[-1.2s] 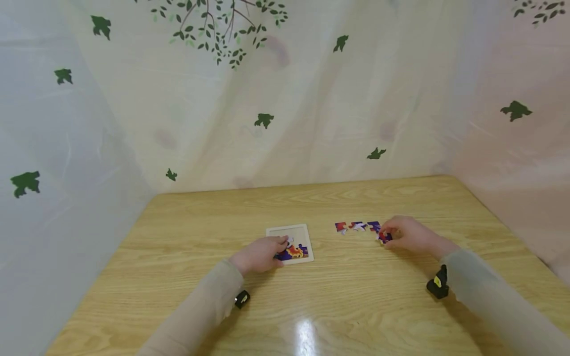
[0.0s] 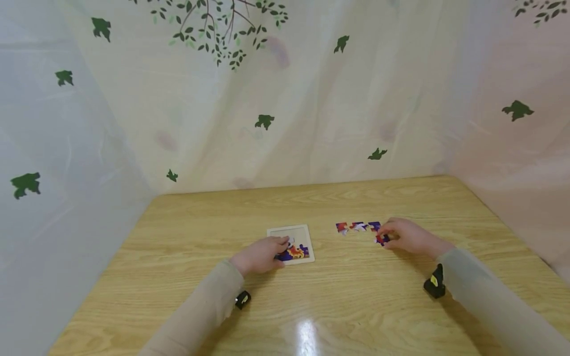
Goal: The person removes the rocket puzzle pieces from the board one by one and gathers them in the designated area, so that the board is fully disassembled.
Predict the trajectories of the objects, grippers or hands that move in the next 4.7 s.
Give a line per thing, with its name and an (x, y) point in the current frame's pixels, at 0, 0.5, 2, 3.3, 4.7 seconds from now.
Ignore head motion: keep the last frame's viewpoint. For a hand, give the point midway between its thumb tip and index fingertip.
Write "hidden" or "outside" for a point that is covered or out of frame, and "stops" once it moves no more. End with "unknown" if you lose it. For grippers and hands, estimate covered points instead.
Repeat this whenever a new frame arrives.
left hand: (288, 254) (289, 255) (275, 262) stops
right hand: (380, 241) (380, 234) (294, 244) (287, 246) (286, 245)

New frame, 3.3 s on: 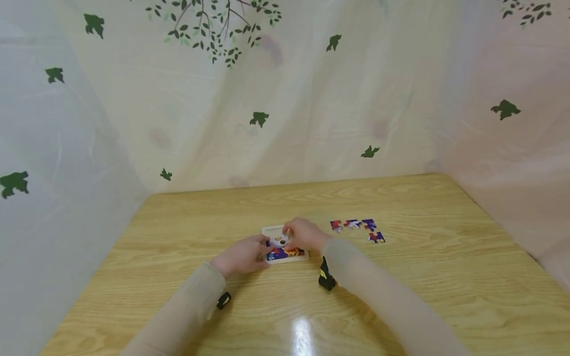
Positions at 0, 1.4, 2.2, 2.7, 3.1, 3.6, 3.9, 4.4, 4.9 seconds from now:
white rocket window puzzle piece: (282, 241) (283, 239) (285, 236) (295, 230) (316, 229) (340, 225) (354, 231) (360, 236) (360, 238)
right hand: (284, 241) (283, 240) (285, 239) (295, 229) (316, 228) (341, 225) (354, 230) (361, 237) (360, 237)

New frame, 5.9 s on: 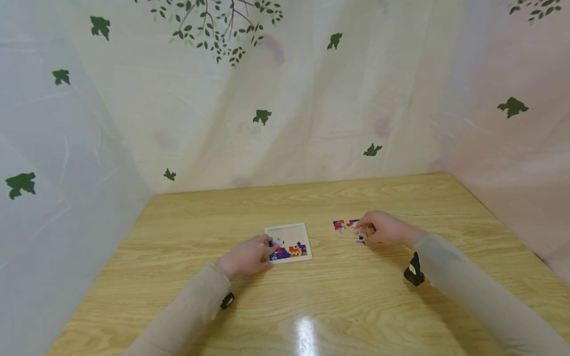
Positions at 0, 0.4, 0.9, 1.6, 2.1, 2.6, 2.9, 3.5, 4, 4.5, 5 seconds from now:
left hand: (277, 256) (277, 255) (276, 251) (271, 244) (271, 245) (271, 246) (271, 244) stops
right hand: (360, 235) (345, 234) (308, 241) (286, 238) (277, 240) (277, 242) (279, 243) (280, 240) (281, 237) (279, 234) (279, 231)

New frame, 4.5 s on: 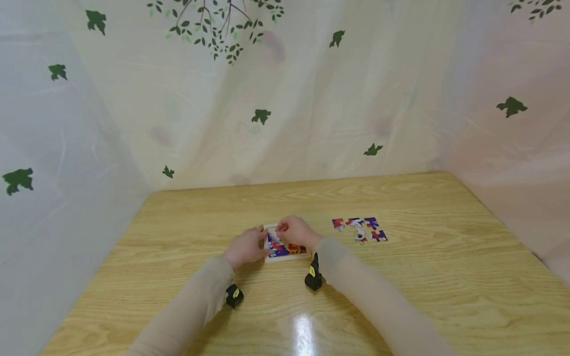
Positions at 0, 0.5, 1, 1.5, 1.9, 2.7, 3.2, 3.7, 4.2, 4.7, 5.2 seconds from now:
purple and white puzzle piece: (273, 236) (275, 235) (286, 234) (311, 224) (328, 224) (345, 234) (342, 234) (341, 234) (341, 234) (340, 235) hidden
right hand: (277, 234) (278, 231) (288, 230) (315, 223) (330, 222) (347, 234) (343, 235) (343, 234) (343, 235) (341, 235) (328, 237)

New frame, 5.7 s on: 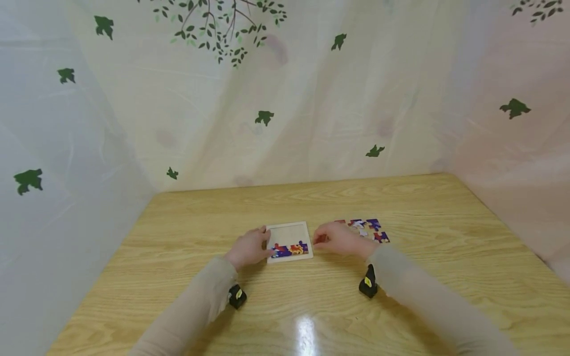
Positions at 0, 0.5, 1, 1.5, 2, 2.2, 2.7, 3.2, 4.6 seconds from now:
orange flame corner puzzle piece: (302, 248) (302, 248) (302, 248) (302, 248) (302, 248) (301, 248) (301, 247) (303, 244) (325, 247)
left hand: (274, 242) (274, 243) (284, 246) (291, 263) unknown
right hand: (314, 247) (301, 248) (300, 248) (301, 249) (301, 248) (301, 248) (301, 247) (302, 247) (323, 240)

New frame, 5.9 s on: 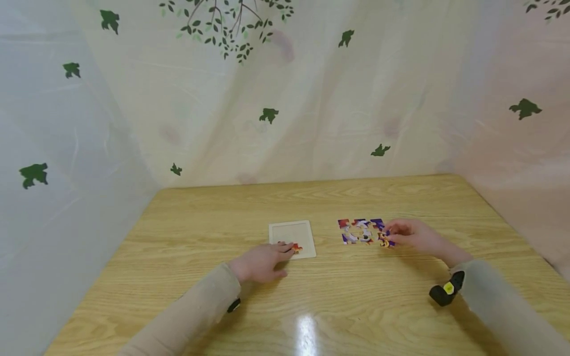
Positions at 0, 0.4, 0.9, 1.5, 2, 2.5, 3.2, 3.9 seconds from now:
orange flame corner puzzle piece: (387, 240) (395, 249) (395, 251) (394, 250) (393, 252) (394, 253) (394, 257) hidden
right hand: (385, 234) (393, 245) (391, 249) (391, 248) (390, 249) (389, 251) (373, 245) (327, 245)

